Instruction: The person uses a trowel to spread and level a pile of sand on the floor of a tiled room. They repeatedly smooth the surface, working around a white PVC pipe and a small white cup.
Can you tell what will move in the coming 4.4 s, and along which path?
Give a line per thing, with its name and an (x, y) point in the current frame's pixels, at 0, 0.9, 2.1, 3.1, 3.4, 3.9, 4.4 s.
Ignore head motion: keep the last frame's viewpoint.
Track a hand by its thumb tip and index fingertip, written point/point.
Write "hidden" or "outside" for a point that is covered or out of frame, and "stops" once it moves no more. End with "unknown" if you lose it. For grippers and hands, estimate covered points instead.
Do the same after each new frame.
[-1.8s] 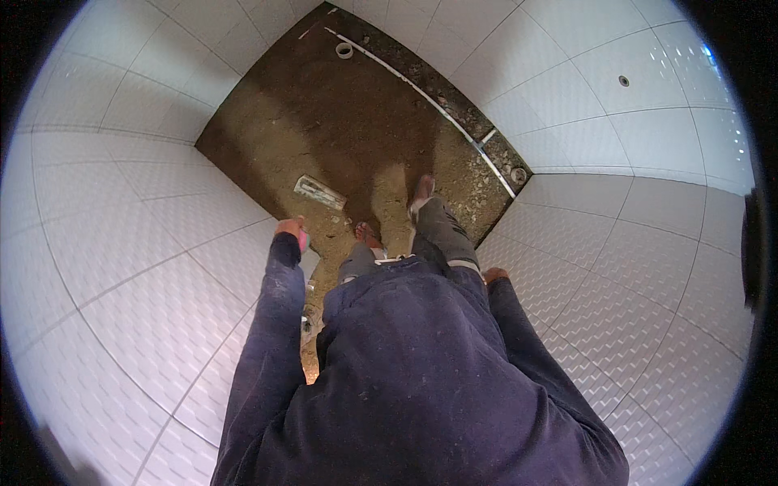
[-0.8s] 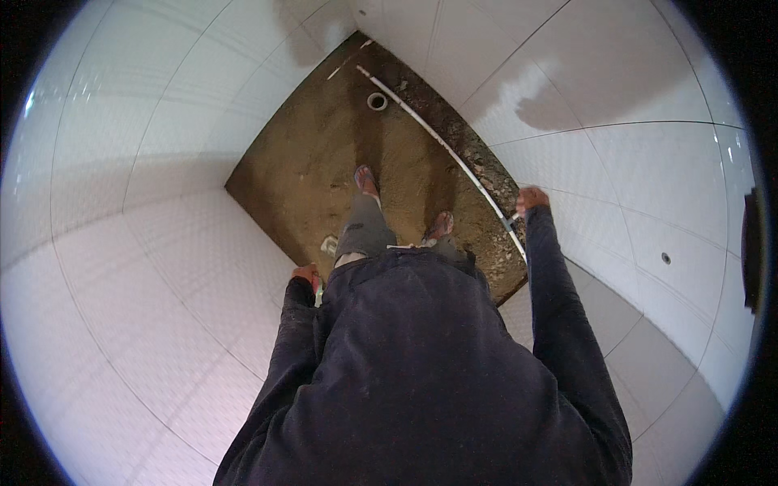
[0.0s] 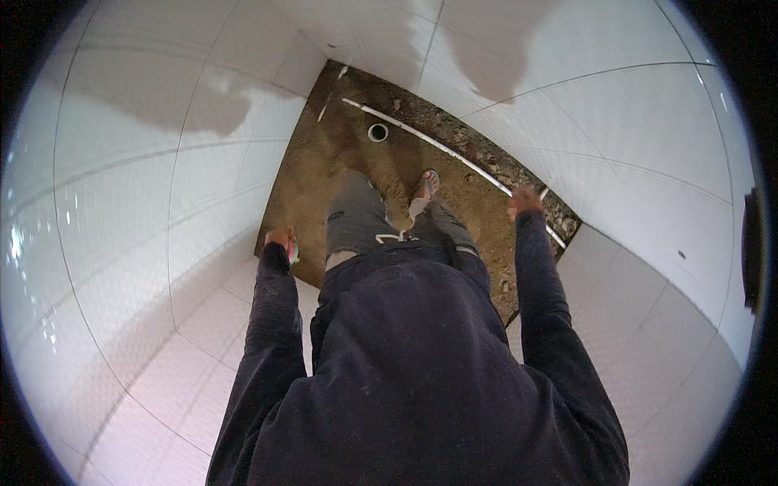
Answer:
pink and green tape measure: (293, 252) (262, 169) (234, 164) (233, 193) (232, 208) (228, 187) (217, 176)
left hand: (286, 233)/(288, 243) (270, 150)/(261, 158) (242, 152)/(240, 150) (236, 177)/(231, 182) (232, 195)/(231, 195) (233, 171)/(229, 177) (234, 163)/(232, 162)
right hand: (510, 195)/(511, 196) (450, 250)/(449, 249) (379, 295)/(380, 297) (379, 196)/(382, 199) (366, 225)/(375, 223) (376, 220)/(382, 217) (372, 273)/(369, 274)

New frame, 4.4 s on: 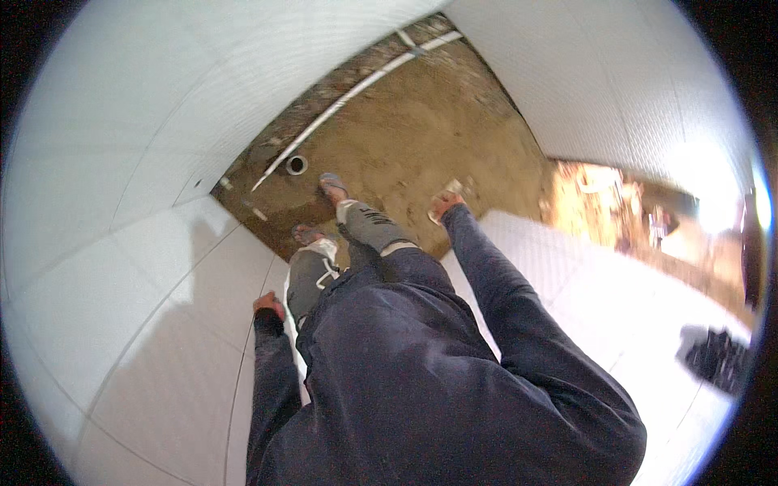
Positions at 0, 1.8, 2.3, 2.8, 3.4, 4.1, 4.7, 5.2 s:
pink and green tape measure: (282, 312) (383, 132) (394, 54) (479, 122) (483, 116) (495, 104) (437, 140) (383, 147)
left hand: (277, 290)/(275, 293) (395, 117)/(386, 118) (425, 61)/(419, 68) (485, 111)/(476, 112) (487, 101)/(481, 104) (493, 87)/(491, 95) (436, 116)/(431, 129) (388, 128)/(385, 136)
right hand: (443, 202)/(442, 205) (571, 197)/(567, 198) (522, 237)/(520, 239) (608, 164)/(605, 165) (584, 181)/(580, 183) (580, 157)/(578, 159) (531, 174)/(529, 175) (482, 264)/(479, 266)

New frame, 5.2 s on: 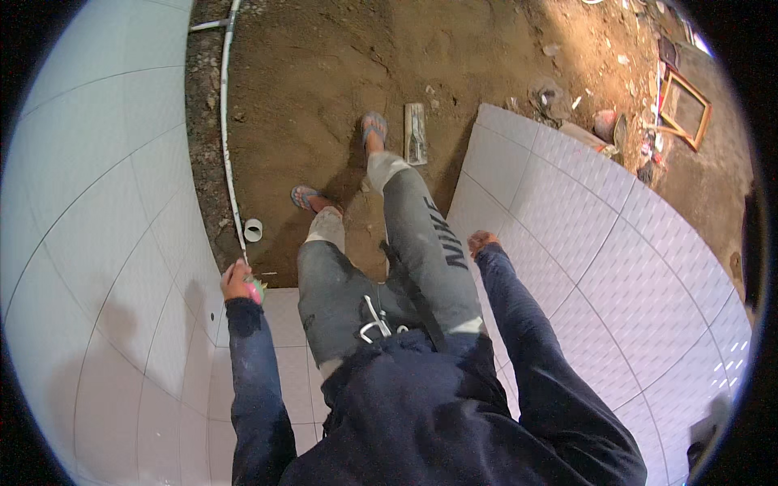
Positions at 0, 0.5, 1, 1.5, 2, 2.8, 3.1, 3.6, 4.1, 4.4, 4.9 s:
rectangular metal trowel: (416, 132) (416, 132) (432, 98) (413, 74) (358, 40) (332, 110) (330, 130) (351, 114) (410, 127) (434, 128) (461, 109)
pink and green tape measure: (255, 290) (325, 203) (329, 160) (326, 137) (307, 159) (294, 172) (285, 189) (274, 210) (286, 185) (289, 180) (288, 174)
left hand: (243, 263)/(248, 273) (322, 182)/(323, 189) (331, 141)/(329, 149) (330, 121)/(327, 126) (313, 149)/(309, 154) (290, 152)/(286, 165) (277, 162)/(274, 176) (265, 178)/(266, 184) (289, 154)/(285, 160) stops
right hand: (472, 234)/(470, 237) (418, 154)/(430, 154) (441, 104)/(449, 103) (410, 76)/(417, 72) (366, 44)/(373, 36) (338, 115)/(346, 108) (336, 137)/(345, 129) (354, 124)/(366, 121) (413, 140)/(420, 144) (437, 132)/(444, 137) (460, 113)/(470, 119)

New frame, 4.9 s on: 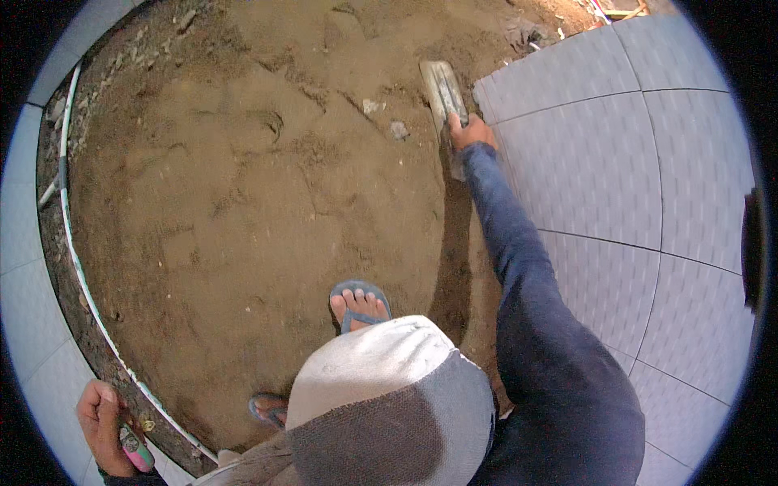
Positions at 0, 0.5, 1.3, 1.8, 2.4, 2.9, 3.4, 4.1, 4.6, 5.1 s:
rectangular metal trowel: (449, 113) (455, 108) (395, 159) (128, 279) (156, 384) (154, 376) (136, 379) (195, 313) (201, 286) (201, 286)
left hand: (108, 389)/(115, 407) (115, 372)/(117, 390) (113, 451)/(121, 456) (274, 461)/(281, 461) (213, 453)/(212, 456) (212, 462)/(207, 464) (222, 449)/(223, 444) (217, 464)/(217, 461) (209, 455)/(206, 451) (209, 457)/(205, 455)
right hand: (454, 115)/(472, 121) (461, 108)/(481, 116) (417, 162)/(431, 163) (164, 292)/(139, 254) (173, 392)/(159, 384) (179, 388)/(159, 376) (171, 393)/(144, 383) (235, 321)/(206, 307) (238, 296)/(209, 276) (240, 289)/(214, 279)

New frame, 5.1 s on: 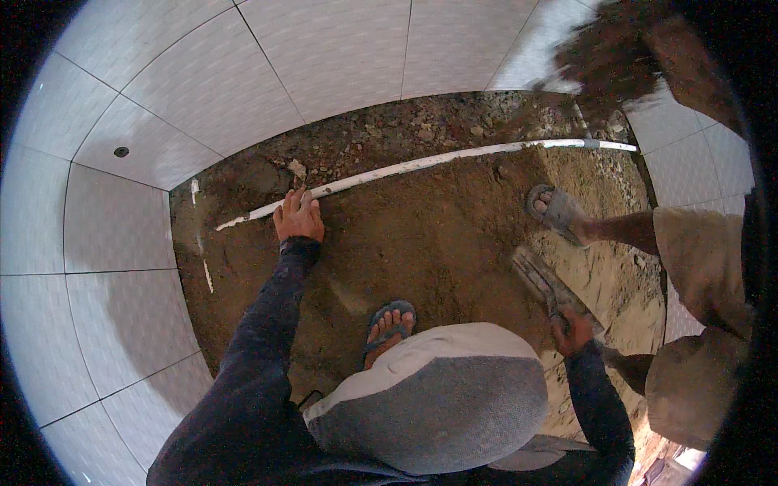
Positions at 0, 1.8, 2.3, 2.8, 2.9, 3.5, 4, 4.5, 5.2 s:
rectangular metal trowel: (554, 295) (494, 196) (524, 151) (530, 139) (512, 137) (460, 167) (503, 144) (463, 158) (509, 139)
right hand: (556, 327)/(564, 310) (465, 197)/(475, 199) (504, 156)/(513, 163) (503, 153)/(511, 159) (498, 153)/(506, 157) (450, 176)/(459, 178) (492, 160)/(500, 164) (474, 175)/(480, 172) (481, 156)/(488, 158)

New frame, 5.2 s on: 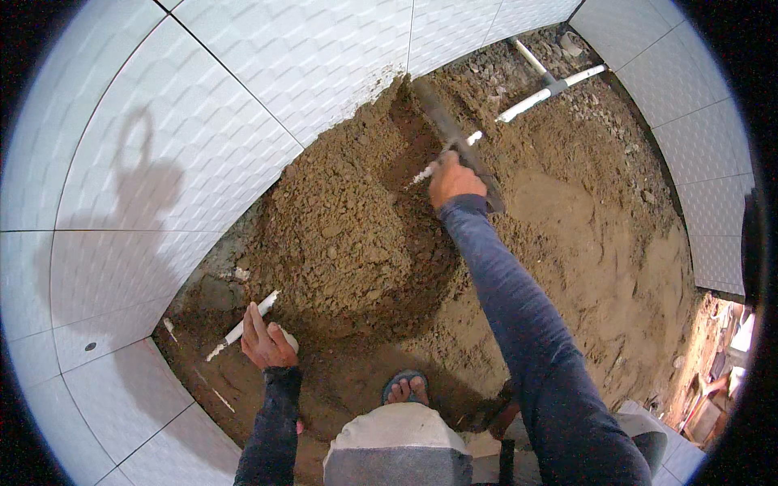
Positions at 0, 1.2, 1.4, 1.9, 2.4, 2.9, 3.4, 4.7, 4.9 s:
rectangular metal trowel: (456, 142) (354, 227) (420, 235) (361, 251) (305, 242) (319, 242) (492, 222) (420, 259) (408, 232)
right hand: (429, 180)/(438, 177) (365, 257)/(373, 248) (398, 280)/(412, 280) (348, 291)/(364, 279) (318, 286)/(326, 267) (323, 267)/(340, 249) (484, 243)/(493, 239) (391, 256)/(406, 245) (394, 240)/(397, 227)

